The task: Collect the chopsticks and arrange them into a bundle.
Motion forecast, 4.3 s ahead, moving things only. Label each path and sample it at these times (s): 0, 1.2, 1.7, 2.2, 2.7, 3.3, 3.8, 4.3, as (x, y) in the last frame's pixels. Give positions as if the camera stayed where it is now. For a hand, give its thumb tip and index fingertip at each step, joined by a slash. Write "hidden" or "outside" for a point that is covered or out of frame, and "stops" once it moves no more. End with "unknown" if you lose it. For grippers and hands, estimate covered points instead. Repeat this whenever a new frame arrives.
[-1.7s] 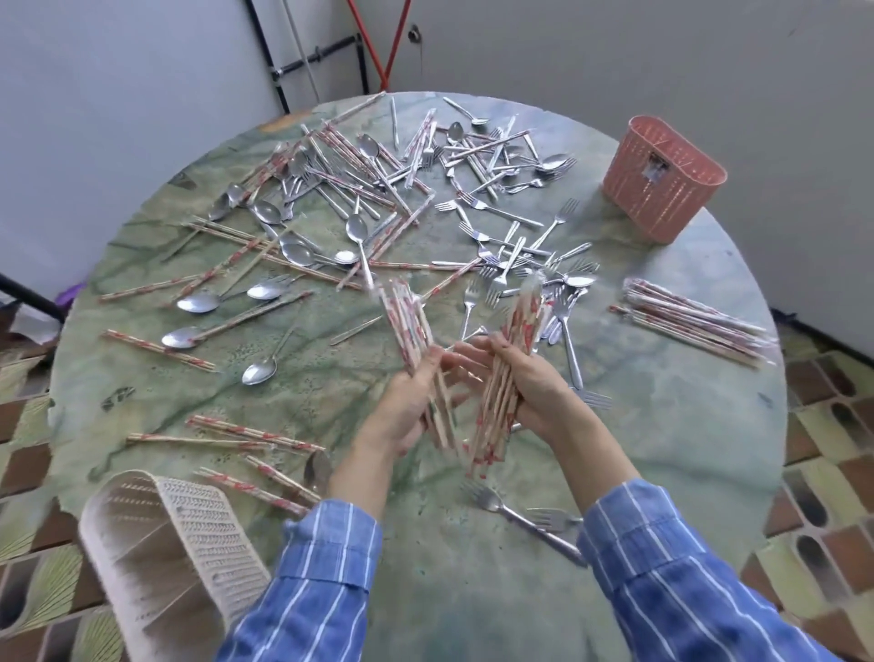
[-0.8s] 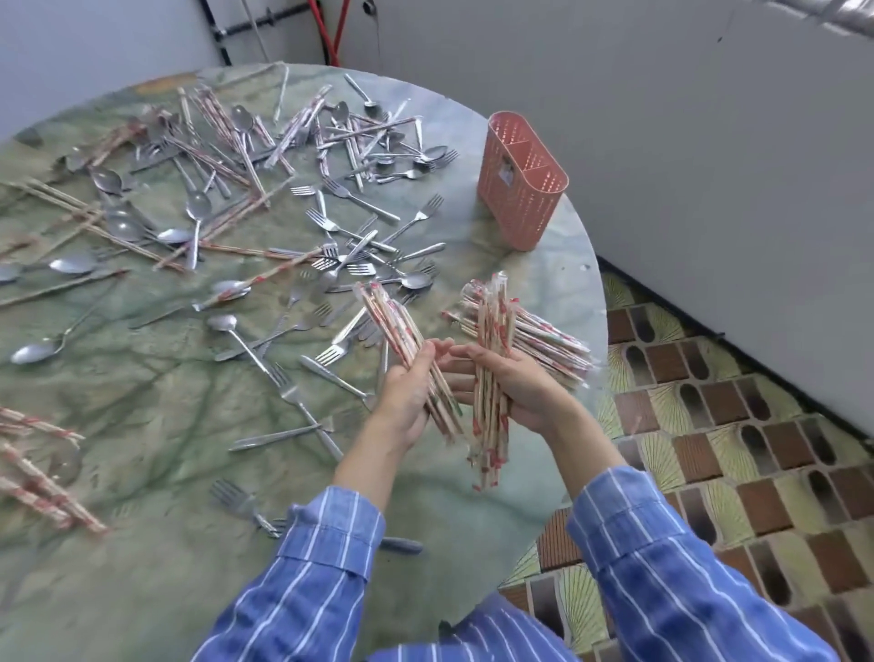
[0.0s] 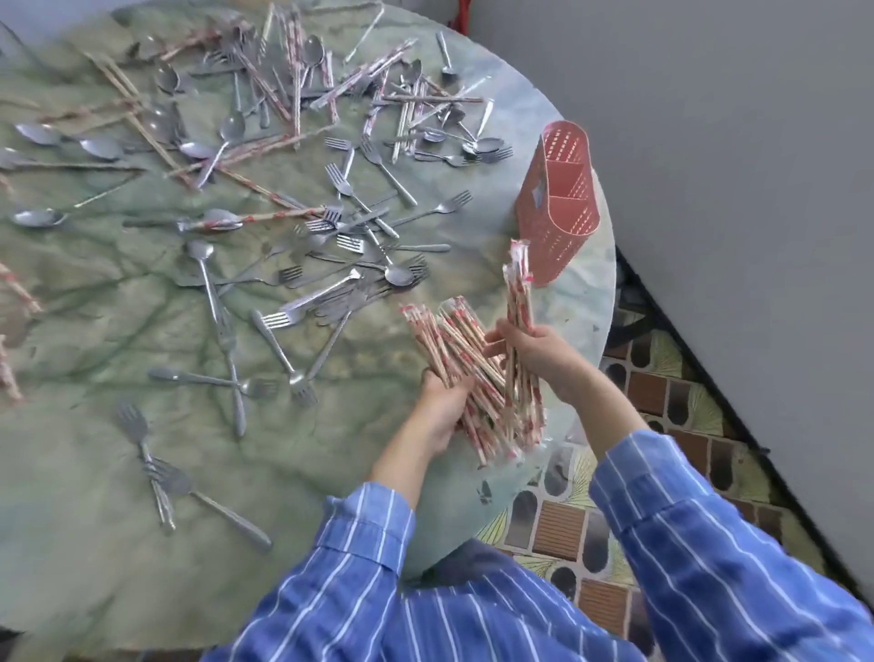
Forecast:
bundle of wrapped chopsticks: (520, 344) (508, 360) hidden hidden hidden hidden hidden hidden
pile of wrapped chopsticks: (485, 375) (478, 379) (479, 381) (477, 378) (479, 381) (461, 370) stops
left hand: (477, 379)/(465, 371) (461, 371)/(423, 380) (492, 389)/(411, 356) (446, 372)/(428, 376) (484, 377)/(429, 367) (363, 410)/(366, 405) (1, 536)/(21, 529) outside
right hand: (499, 320)/(487, 344) (497, 338)/(502, 328) (493, 350)/(488, 340) (486, 344)/(494, 348) (494, 365)/(493, 348) (408, 411)/(403, 404) (119, 501)/(125, 494) outside

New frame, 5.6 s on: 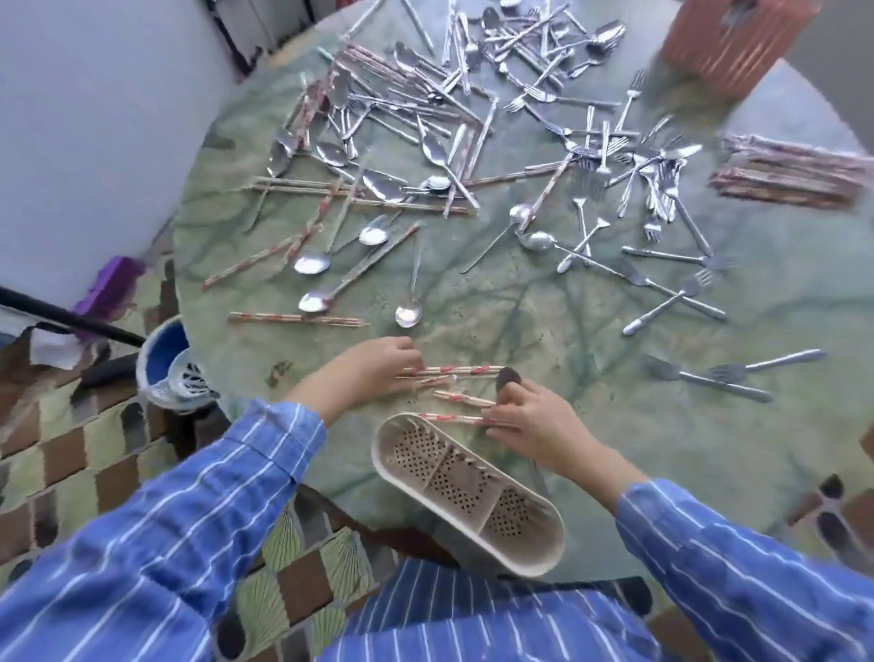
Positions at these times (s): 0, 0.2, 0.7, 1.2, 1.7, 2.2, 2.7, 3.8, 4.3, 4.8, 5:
bunch of red-printed wrapped chopsticks: (437, 371) (429, 372) (438, 369) (427, 375) (404, 292) (346, 259) (209, 257) (272, 231) (271, 215) (281, 173) (311, 187)
bunch of red-printed wrapped chopsticks: (481, 420) (479, 426) (486, 417) (506, 428) (499, 328) (376, 288) hidden hidden hidden hidden hidden
bunch of red-printed wrapped chopsticks: (298, 319) (298, 319) (298, 319) (298, 319) (298, 319) (298, 319) (293, 317) (379, 284) (404, 267) (404, 270) (398, 265)
wrapped chopstick pair: (253, 262) (253, 262) (253, 262) (253, 262) (253, 262) (253, 262) hidden (279, 239) hidden hidden hidden
left hand: (418, 384)/(418, 369) (409, 384)/(408, 373) (428, 372)/(424, 368) (428, 375)/(435, 369) (410, 302)/(418, 301) (358, 241)/(372, 252) (205, 231)/(217, 242) (272, 242)/(269, 239) (254, 226)/(250, 231) (274, 179)/(265, 180) (305, 195)/(291, 201)
right hand: (490, 447)/(487, 427) (485, 444)/(494, 433) (497, 424)/(497, 413) (496, 428)/(494, 421) (499, 348)/(496, 339) (349, 284)/(395, 250) (285, 305)/(291, 301) (353, 272)/(355, 275) (370, 256)/(379, 265) (368, 258)/(363, 264) (359, 248)/(362, 260)

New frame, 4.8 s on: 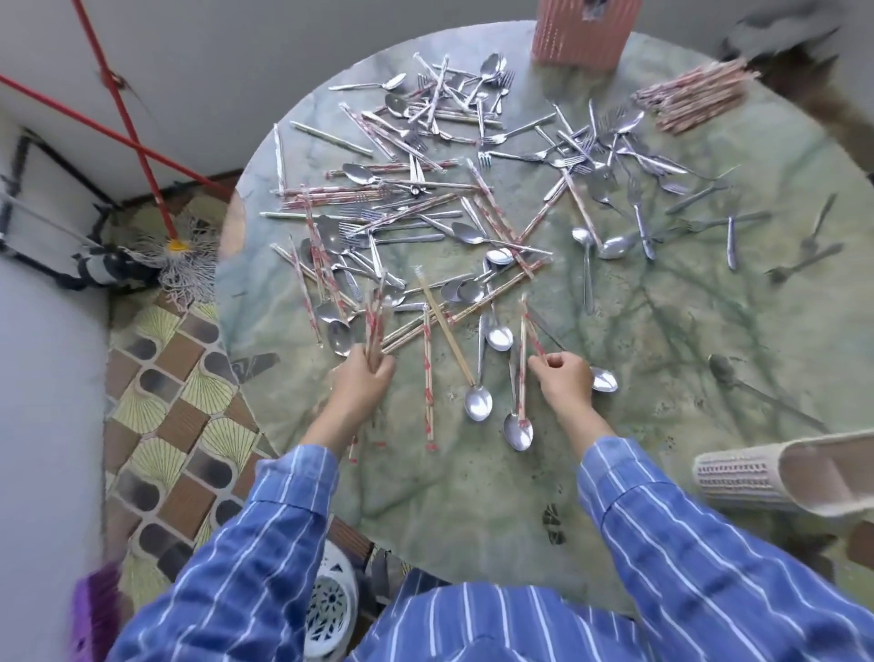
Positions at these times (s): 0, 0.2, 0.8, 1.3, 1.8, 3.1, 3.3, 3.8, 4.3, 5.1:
bunch of red-printed wrapped chopsticks: (371, 348) (405, 339) (404, 365) (375, 340) (377, 306) (399, 284) (411, 280) (408, 249) (414, 319) (403, 284)
bunch of red-printed wrapped chopsticks: (537, 348) (527, 349) (559, 343) (459, 329) (476, 333) (526, 348) (527, 375) (526, 421) (546, 343) (556, 367)
wrapped chopstick pair: (429, 379) (429, 379) (413, 391) hidden hidden hidden hidden hidden hidden hidden
wrapped chopstick pair: (523, 360) (521, 358) (552, 342) hidden hidden hidden hidden hidden hidden hidden
wrapped chopstick pair: hidden hidden hidden hidden (370, 309) (370, 309) (370, 309) (370, 309) (392, 317) hidden
left hand: (389, 357)/(379, 365) (428, 350)/(413, 366) (416, 360)/(413, 374) (394, 329)/(390, 335) (397, 319)/(387, 315) (420, 291)/(409, 294) (432, 289)/(427, 289) (429, 268)/(422, 273) (402, 340)/(403, 324) (425, 284)/(427, 309)
right hand: (531, 360)/(536, 368) (516, 358)/(528, 366) (549, 347)/(548, 339) (453, 339)/(452, 350) (447, 329)/(453, 331) (507, 303)/(503, 315) (508, 320)/(499, 334) (499, 371)/(495, 383) (525, 316)/(519, 318) (532, 333)/(524, 344)

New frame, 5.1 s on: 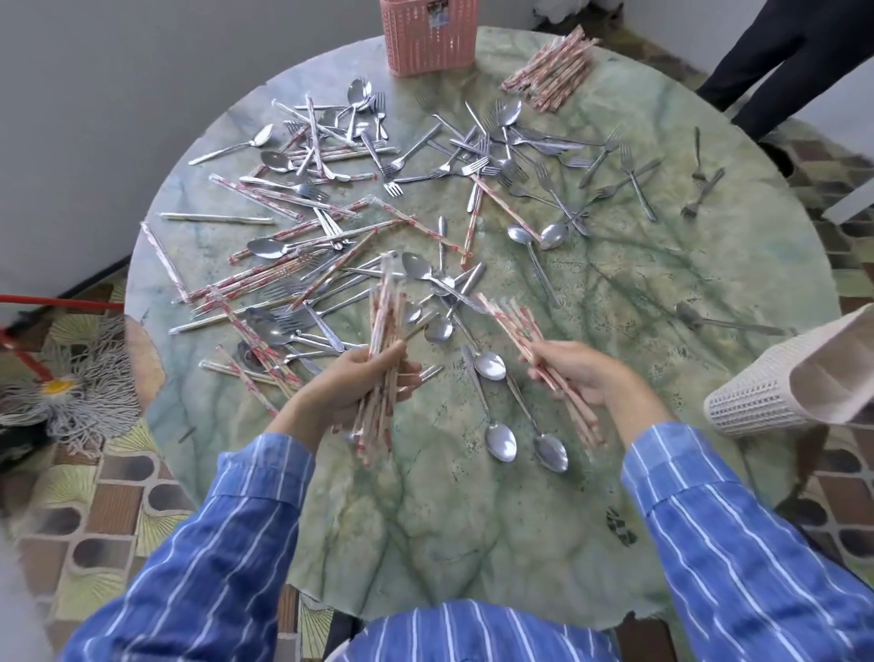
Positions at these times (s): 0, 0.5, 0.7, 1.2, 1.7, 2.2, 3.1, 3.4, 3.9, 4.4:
bunch of red-printed wrapped chopsticks: (381, 358) (398, 369) (350, 362) (216, 348) (198, 358) (208, 365) (281, 351) (295, 361) (199, 282) (133, 252)
bunch of red-printed wrapped chopsticks: (544, 366) (568, 393) (548, 392) (377, 356) (298, 354) (299, 344) (381, 323) (383, 362) (313, 370) (324, 312)
left hand: (406, 349)/(415, 373) (435, 356)/(425, 371) (385, 351)/(379, 363) (247, 345)/(236, 369) (230, 346)/(221, 363) (236, 363)/(225, 373) (277, 378)/(274, 369) (277, 378)/(276, 368) (212, 282)/(218, 305) (167, 248)/(153, 264)
right hand: (526, 353)/(523, 367) (546, 388)/(548, 384) (522, 351)/(505, 362) (348, 344)/(350, 353) (268, 361)/(285, 367) (284, 327)/(284, 336) (376, 302)/(367, 300) (385, 341)/(385, 324) (320, 352)/(318, 332) (309, 272)/(320, 294)

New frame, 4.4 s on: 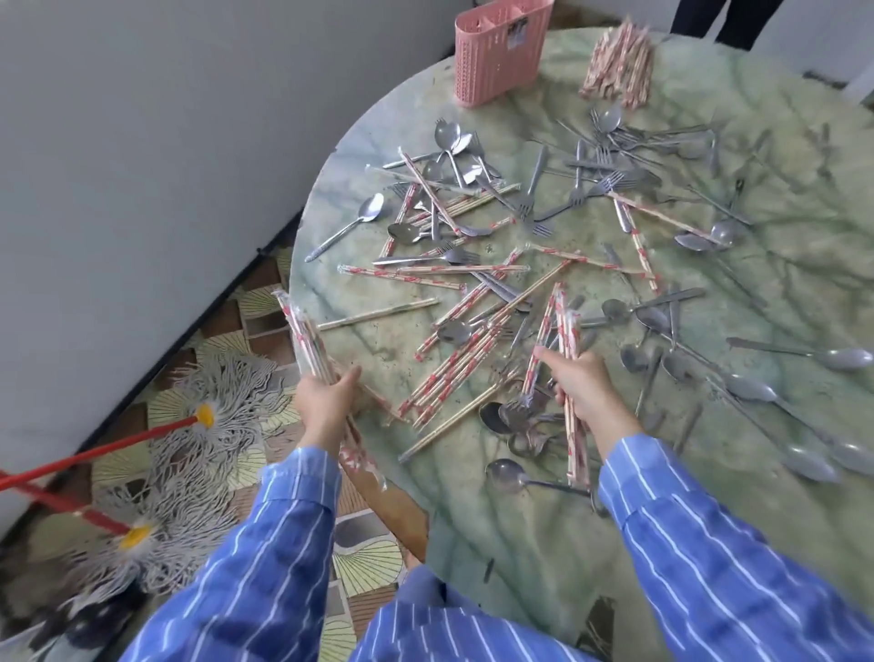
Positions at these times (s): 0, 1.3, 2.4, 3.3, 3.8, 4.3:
bunch of red-printed wrapped chopsticks: (325, 382) (394, 269) (394, 256) (379, 160) (363, 110) (358, 98)
bunch of red-printed wrapped chopsticks: (572, 385) (497, 404) (472, 375) (495, 235) (431, 170) (406, 168)
pale wrapped chopstick pair: (377, 314) (417, 296) hidden hidden hidden hidden
left hand: (361, 366)/(345, 388) (404, 302)/(385, 293) (424, 255)/(420, 267) (398, 135)/(392, 144) (391, 102)/(379, 112) (378, 85)/(388, 100)
right hand: (535, 346)/(552, 366) (498, 362)/(488, 365) (484, 340)/(486, 331) (508, 206)/(485, 214) (425, 155)/(403, 155) (427, 144)/(410, 142)

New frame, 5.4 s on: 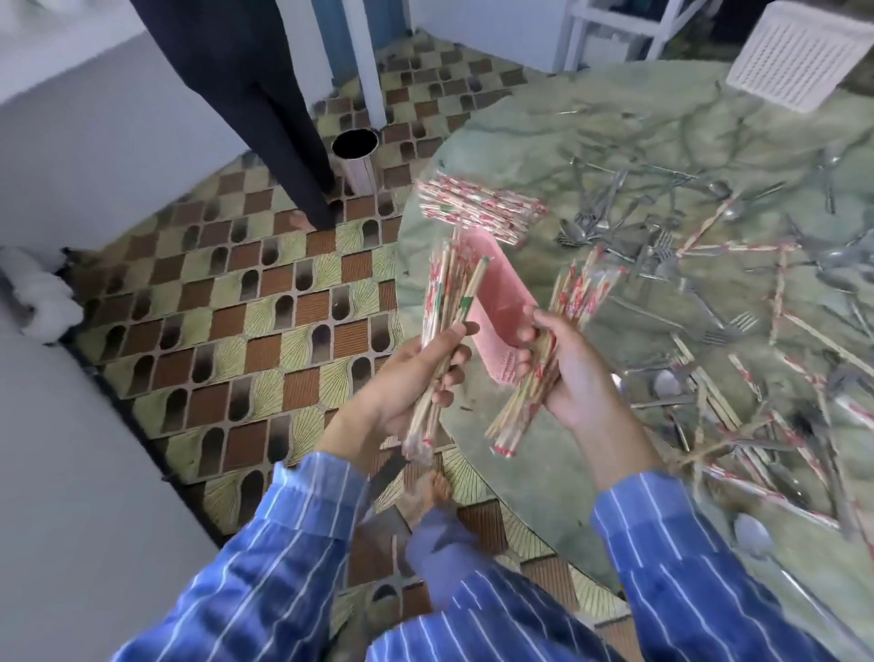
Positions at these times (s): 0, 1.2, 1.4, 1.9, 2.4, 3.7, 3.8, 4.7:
pile of wrapped chopsticks: (478, 207) (478, 207) (478, 207) (478, 207) (478, 207) (479, 185) (478, 183) (470, 119)
bunch of red-printed wrapped chopsticks: (441, 341) (478, 126) (481, 138) (496, 164) (490, 172) hidden hidden hidden
bunch of red-printed wrapped chopsticks: (553, 352) (484, 187) (476, 198) (479, 207) (475, 209) hidden hidden hidden
left hand: (466, 328)/(478, 333) (485, 135)/(479, 135) (484, 151)/(485, 146) (488, 172)/(501, 179) (487, 173)/(502, 180) (493, 176)/(522, 174) (491, 176)/(520, 174) (504, 191)/(502, 196)
right hand: (525, 313)/(522, 313) (498, 178)/(484, 168) (482, 188)/(481, 181) (492, 193)/(488, 195) (488, 185)/(479, 209) (481, 213)/(484, 238) (480, 214)/(482, 236) (466, 211)/(476, 209)

